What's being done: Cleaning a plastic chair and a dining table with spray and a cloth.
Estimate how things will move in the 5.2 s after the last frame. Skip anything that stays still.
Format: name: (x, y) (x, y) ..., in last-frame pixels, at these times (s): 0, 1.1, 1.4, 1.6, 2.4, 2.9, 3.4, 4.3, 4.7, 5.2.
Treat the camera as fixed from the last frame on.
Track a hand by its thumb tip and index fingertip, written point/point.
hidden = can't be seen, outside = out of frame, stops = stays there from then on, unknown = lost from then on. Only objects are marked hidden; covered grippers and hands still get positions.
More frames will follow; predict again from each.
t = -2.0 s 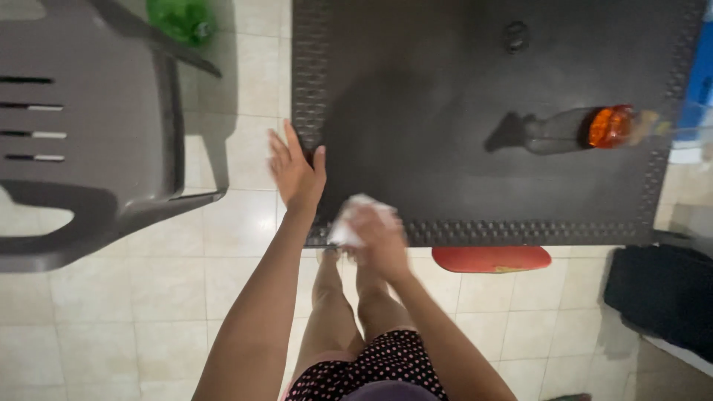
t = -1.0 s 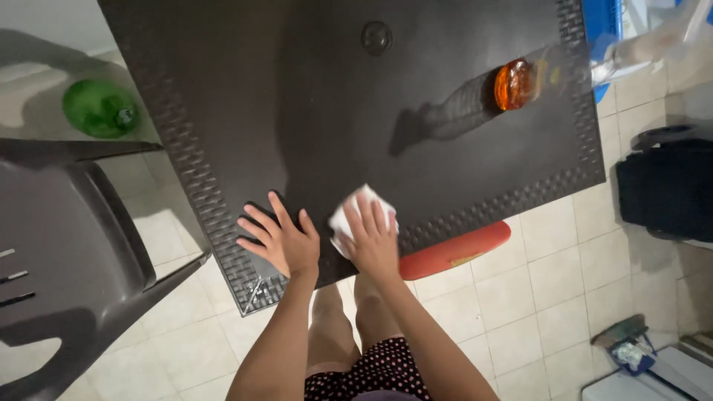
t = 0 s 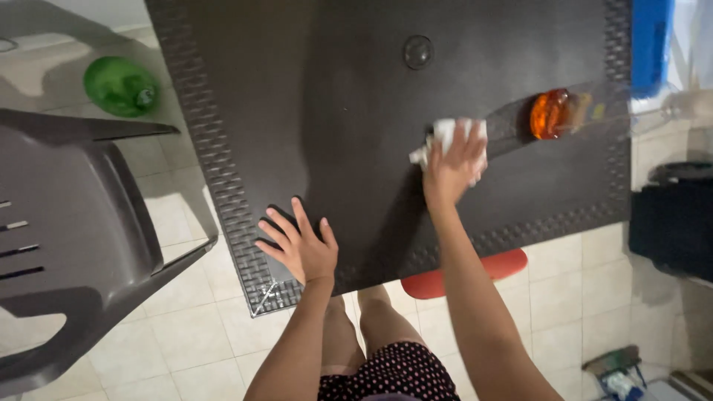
white cloth: (452, 150) (378, 79) (371, 85) (381, 54) (419, 57) (437, 82) (455, 75) (451, 196) (461, 226) (555, 194)
left hand: (322, 219)/(293, 199) (321, 217)/(291, 196) (320, 216)/(291, 196) (320, 215)/(292, 194) (321, 216)/(292, 196) (321, 218)/(292, 198) (320, 218)/(291, 198) (323, 213)/(294, 193) (326, 219)/(297, 200) (414, 196)/(388, 171)
right hand: (433, 144)/(457, 122) (351, 101)/(377, 47) (350, 106)/(372, 52) (358, 64)/(377, 16) (397, 65)/(425, 24) (414, 90)/(442, 49) (436, 78)/(460, 37) (439, 197)/(466, 173) (448, 236)/(463, 209) (535, 196)/(566, 177)

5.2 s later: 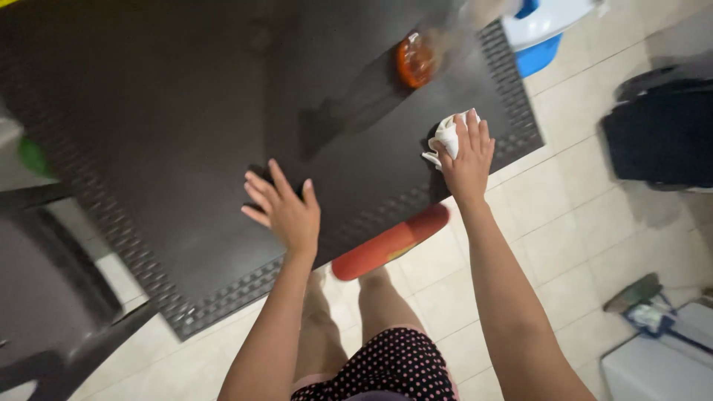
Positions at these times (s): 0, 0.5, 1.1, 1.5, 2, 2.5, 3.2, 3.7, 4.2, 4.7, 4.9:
white cloth: (453, 137) (467, 140) (513, 95) (460, 177) (504, 177) (522, 162) (500, 163) (509, 131) (493, 106) outside outside
left hand: (305, 181)/(266, 164) (323, 153)/(285, 138) (328, 159)/(291, 145) (328, 160)/(290, 146) (330, 161)/(292, 146) (324, 163)/(287, 152) (322, 168)/(284, 159) (322, 167)/(284, 156) (324, 165)/(287, 154) (342, 166)/(305, 151) (347, 161)/(308, 146)
right hand: (436, 145)/(458, 117) (450, 154)/(477, 117) (491, 101)/(525, 74) (455, 197)/(461, 158) (493, 182)/(528, 164) (513, 160)/(543, 154) (486, 178)/(511, 148) (488, 143)/(515, 113) (462, 119)/(480, 82) (463, 12)/outside outside

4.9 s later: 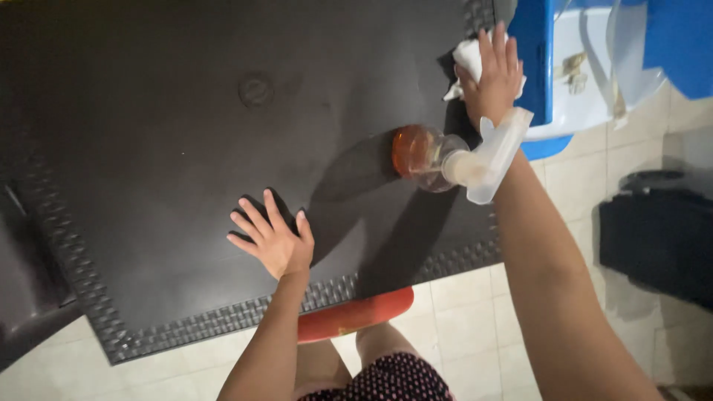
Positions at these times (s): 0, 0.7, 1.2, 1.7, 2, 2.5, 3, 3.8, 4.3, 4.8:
white cloth: (485, 69) (393, 213) (340, 114) (346, 152) (348, 151) (348, 106) (348, 125) (322, 140) (303, 114) (315, 134)
left hand: (301, 214)/(264, 192) (299, 203)/(263, 181) (299, 203)/(263, 181) (299, 200)/(264, 177) (298, 198)/(262, 176) (298, 197)/(262, 176) (300, 197)/(263, 176) (297, 196)/(263, 174) stops
right hand: (459, 73)/(481, 35) (375, 233)/(373, 197) (317, 129)/(322, 89) (333, 160)/(353, 129) (336, 154)/(365, 128) (337, 118)/(363, 85) (337, 127)/(362, 103) (297, 158)/(308, 118) (280, 120)/(274, 94) (293, 134)/(292, 107)

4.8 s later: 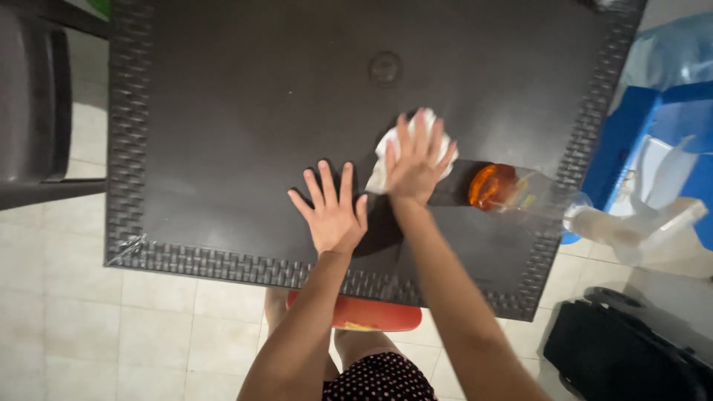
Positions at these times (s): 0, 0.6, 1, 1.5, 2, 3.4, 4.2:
white cloth: (412, 150) (417, 149) (454, 130) (426, 138) (418, 96) (397, 67) (417, 163)
right hand: (390, 140)/(404, 116) (366, 175)/(412, 128) (423, 141)/(430, 109) (383, 147)/(399, 118) (395, 112)/(386, 82) (374, 64)/(367, 48) (395, 167)/(394, 147)

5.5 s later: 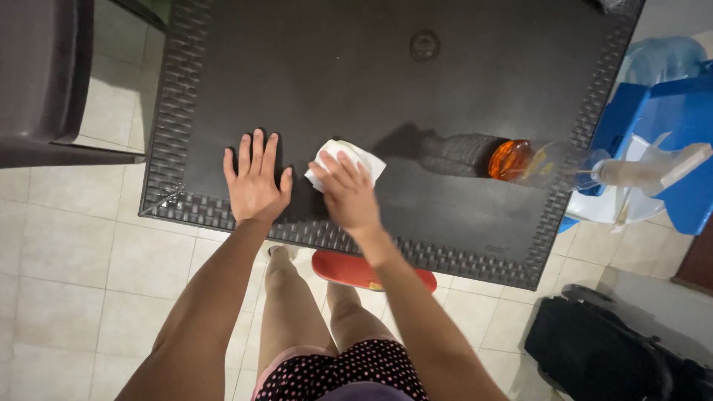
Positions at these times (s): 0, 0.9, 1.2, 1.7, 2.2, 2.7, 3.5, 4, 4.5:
white cloth: (346, 167) (330, 211) (446, 233) (400, 194) (484, 210) (547, 223) (604, 95) (598, 106) (578, 31)
left hand: (288, 169)/(273, 134) (287, 166)/(271, 132) (288, 165)/(274, 132) (291, 164)/(276, 130) (307, 158)/(293, 125) (466, 155)/(449, 125) (486, 138)/(458, 119) stops
right hand: (334, 187)/(319, 162) (313, 235)/(303, 207) (421, 246)/(434, 221) (371, 206)/(388, 177) (457, 217)/(479, 194) (522, 231)/(543, 208) (580, 99)/(591, 76) (571, 122)/(583, 92) (551, 44)/(560, 15)

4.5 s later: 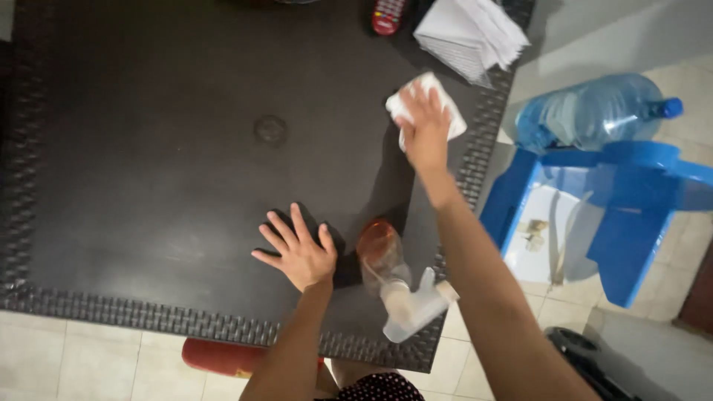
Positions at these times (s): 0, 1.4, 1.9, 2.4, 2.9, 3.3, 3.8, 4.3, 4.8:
white cloth: (426, 110) (398, 124) (396, 187) (385, 106) (412, 269) (326, 315) (319, 221) (285, 252) (314, 177)
left hand: (322, 223)/(291, 205) (323, 220)/(294, 200) (321, 225)/(291, 206) (320, 226)/(289, 207) (317, 230)/(286, 209) (282, 241)/(261, 209) (217, 213)/(192, 185) (214, 211)/(187, 181) (214, 209)/(188, 180)
right hand: (400, 123)/(402, 94) (386, 130)/(375, 124) (384, 199)/(369, 193) (376, 114)/(370, 98) (403, 271)/(406, 251) (309, 319)/(318, 295) (312, 212)/(319, 199) (275, 248)/(282, 228) (306, 173)/(309, 155)

